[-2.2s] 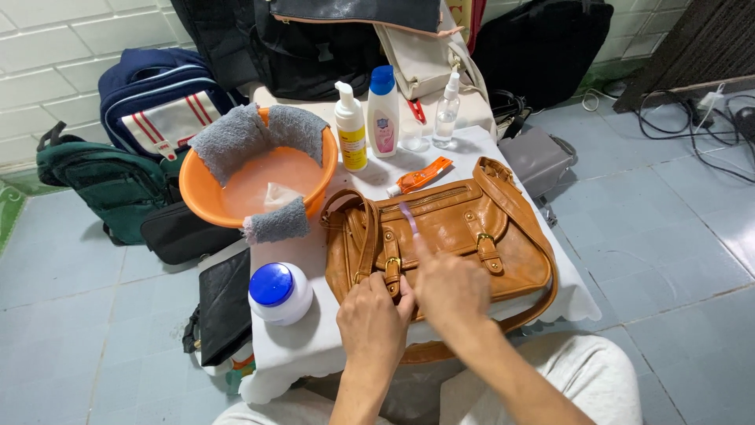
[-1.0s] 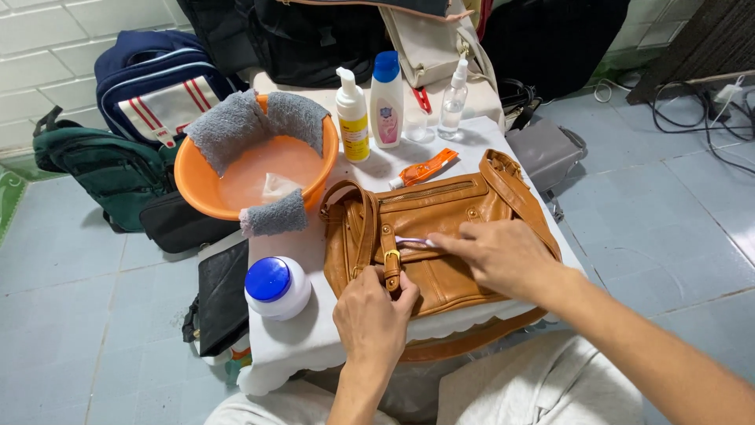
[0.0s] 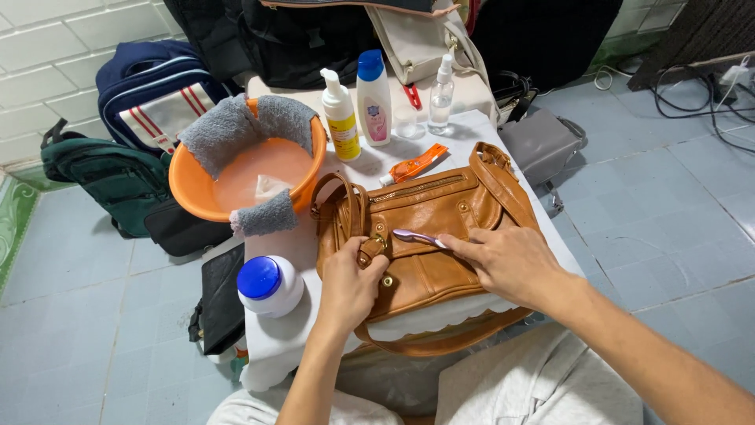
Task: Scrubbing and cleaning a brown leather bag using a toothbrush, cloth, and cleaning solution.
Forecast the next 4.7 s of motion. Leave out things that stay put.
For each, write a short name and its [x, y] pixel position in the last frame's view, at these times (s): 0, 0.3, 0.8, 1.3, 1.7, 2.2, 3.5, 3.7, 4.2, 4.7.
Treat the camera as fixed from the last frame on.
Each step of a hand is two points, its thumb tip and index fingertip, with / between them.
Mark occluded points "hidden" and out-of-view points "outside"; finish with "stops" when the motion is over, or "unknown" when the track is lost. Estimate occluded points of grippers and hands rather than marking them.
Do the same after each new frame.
purple and white toothbrush: [429, 240] [410, 255] [412, 241] [427, 246] [469, 234] [471, 232] [387, 242] [389, 233] [454, 248] [372, 230]
left hand: [381, 262]/[379, 253] [375, 220]/[357, 213] [394, 203]/[380, 186] [384, 197]/[370, 188] [382, 198]/[368, 191] [382, 200]/[368, 196] [348, 250]/[329, 216] [340, 266]/[325, 224] [324, 248]/[325, 215] [368, 242]/[323, 219]
right hand: [465, 251]/[444, 242] [445, 258]/[418, 250] [450, 253]/[416, 240] [461, 262]/[434, 242] [499, 249]/[474, 234] [500, 245]/[477, 230] [426, 252]/[403, 245] [418, 257]/[400, 233] [490, 253]/[466, 250] [404, 243]/[385, 232]

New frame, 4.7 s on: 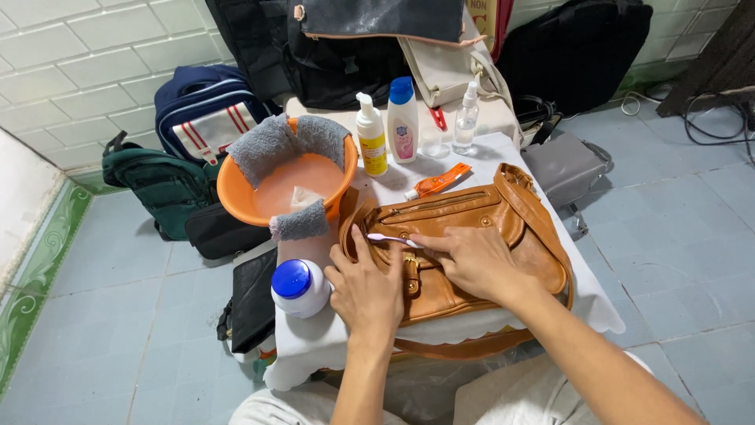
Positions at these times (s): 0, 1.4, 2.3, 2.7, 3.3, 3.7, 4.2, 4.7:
purple and white toothbrush: [403, 241] [400, 233] [403, 230] [402, 230] [453, 219] [410, 232] [416, 230] [426, 217]
left hand: [399, 253]/[357, 229] [418, 264]/[348, 227] [415, 262]/[348, 226] [411, 261]/[350, 227] [411, 262]/[386, 247] [414, 265]/[369, 247] stops
right hand: [434, 255]/[416, 244] [428, 247]/[413, 236] [430, 266]/[414, 239] [429, 256]/[411, 239] [476, 251]/[465, 219] [428, 265]/[429, 234] [444, 273]/[440, 236] [446, 257]/[442, 220]

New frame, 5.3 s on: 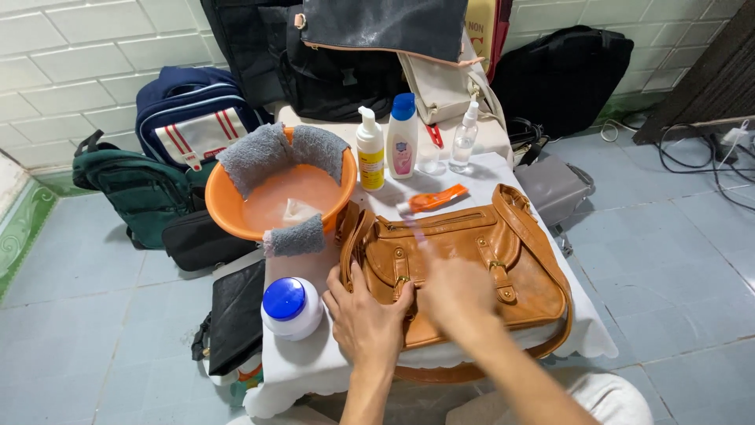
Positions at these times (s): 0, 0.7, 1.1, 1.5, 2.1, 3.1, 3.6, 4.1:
purple and white toothbrush: [419, 235] [411, 236] [415, 250] [439, 238] [430, 239] [506, 221] [495, 227] [491, 229]
right hand: [430, 271]/[437, 245] [425, 252]/[420, 250] [437, 271]/[427, 258] [455, 253]/[448, 242] [444, 259]/[433, 248] [521, 258]/[510, 235] [512, 264]/[502, 235] [509, 265]/[501, 240]

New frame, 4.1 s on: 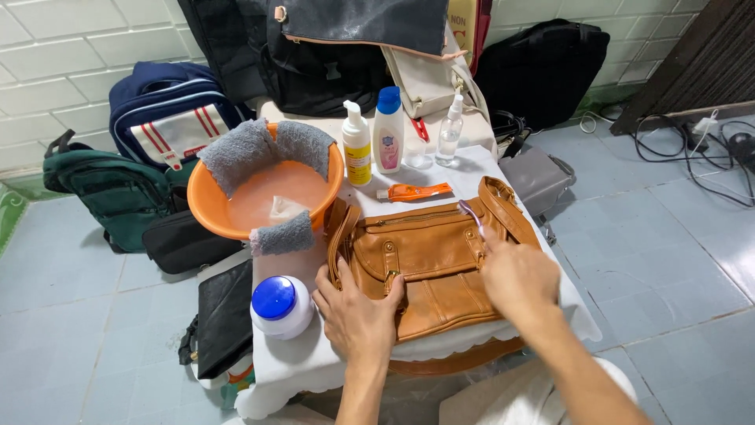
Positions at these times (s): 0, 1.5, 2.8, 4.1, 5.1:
purple and white toothbrush: [478, 223] [492, 211] [461, 236] [469, 224] [374, 249]
right hand: [496, 258]/[487, 233] [514, 245]/[511, 215] [489, 278]/[479, 240] [483, 257]/[466, 226] [400, 294]/[393, 248]

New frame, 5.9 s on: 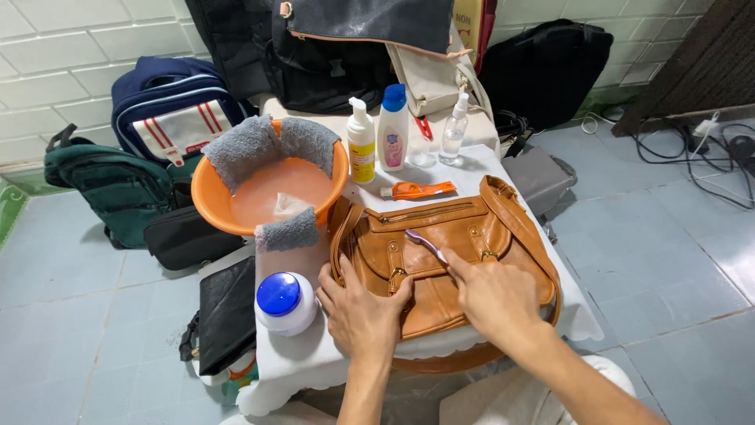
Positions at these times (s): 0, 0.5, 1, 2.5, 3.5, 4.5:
purple and white toothbrush: [433, 249] [502, 238] [518, 250] [504, 216] [496, 291] [441, 279]
right hand: [457, 275]/[449, 251] [511, 263]/[510, 248] [545, 277]/[529, 259] [525, 253]/[520, 216] [529, 314]/[510, 298] [474, 301]/[455, 279]

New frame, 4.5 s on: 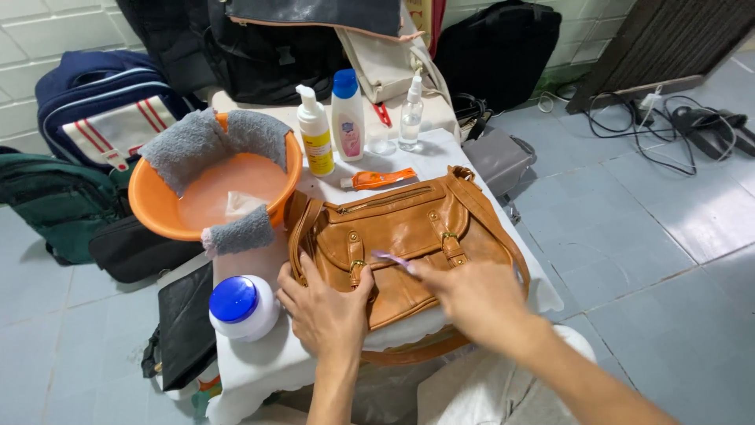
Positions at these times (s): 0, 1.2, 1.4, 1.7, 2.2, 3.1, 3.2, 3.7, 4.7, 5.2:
purple and white toothbrush: [405, 264] [477, 247] [490, 272] [467, 237] [511, 252] [440, 252] [439, 247] [429, 245] stops
left hand: [368, 271]/[304, 257] [468, 265]/[448, 271] [463, 268]/[447, 271] [464, 268]/[447, 272] [451, 250]/[439, 226] [395, 216]/[396, 219] [393, 215]/[395, 220] [400, 227]/[399, 231] stops
right hand: [438, 284]/[419, 264] [507, 271]/[491, 255] [523, 300]/[502, 276] [501, 262]/[483, 242] [539, 283]/[523, 264] [464, 277]/[449, 260] [459, 269]/[451, 250] [447, 279]/[438, 254] [455, 286]/[449, 248] [455, 284]/[444, 243]

